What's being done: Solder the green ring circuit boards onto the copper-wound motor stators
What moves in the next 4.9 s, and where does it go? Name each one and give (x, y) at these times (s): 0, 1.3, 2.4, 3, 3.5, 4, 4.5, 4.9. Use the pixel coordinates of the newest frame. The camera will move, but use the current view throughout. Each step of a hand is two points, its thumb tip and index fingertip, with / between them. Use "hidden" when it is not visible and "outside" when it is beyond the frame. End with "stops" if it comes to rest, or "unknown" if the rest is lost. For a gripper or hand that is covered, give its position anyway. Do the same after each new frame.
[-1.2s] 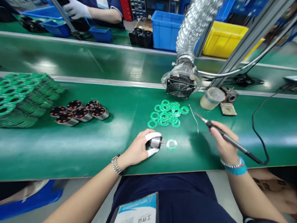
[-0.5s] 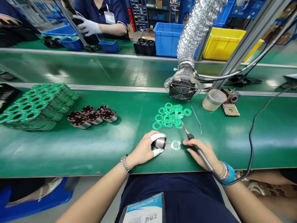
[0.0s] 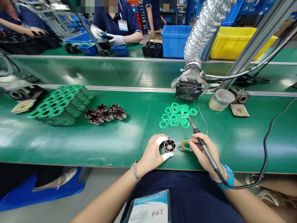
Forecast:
black soldering iron: (207, 151) (179, 146) (188, 152) (183, 152) (182, 153) (183, 151) (176, 147) (195, 151)
green ring circuit board: (187, 146) (169, 146) stops
left hand: (173, 154)/(170, 140) (171, 153)/(168, 141) (166, 155)/(167, 147) (162, 155)/(165, 147) (166, 157)/(167, 146) (164, 146)/(164, 146) (166, 144)/(163, 145) (164, 143)/(162, 144)
right hand: (191, 144)/(193, 136) (166, 155)/(166, 139) (180, 150)/(176, 143) (177, 149)/(171, 144) (172, 155)/(170, 144) (172, 153)/(169, 142) (167, 143)/(161, 139) (180, 145)/(177, 144)

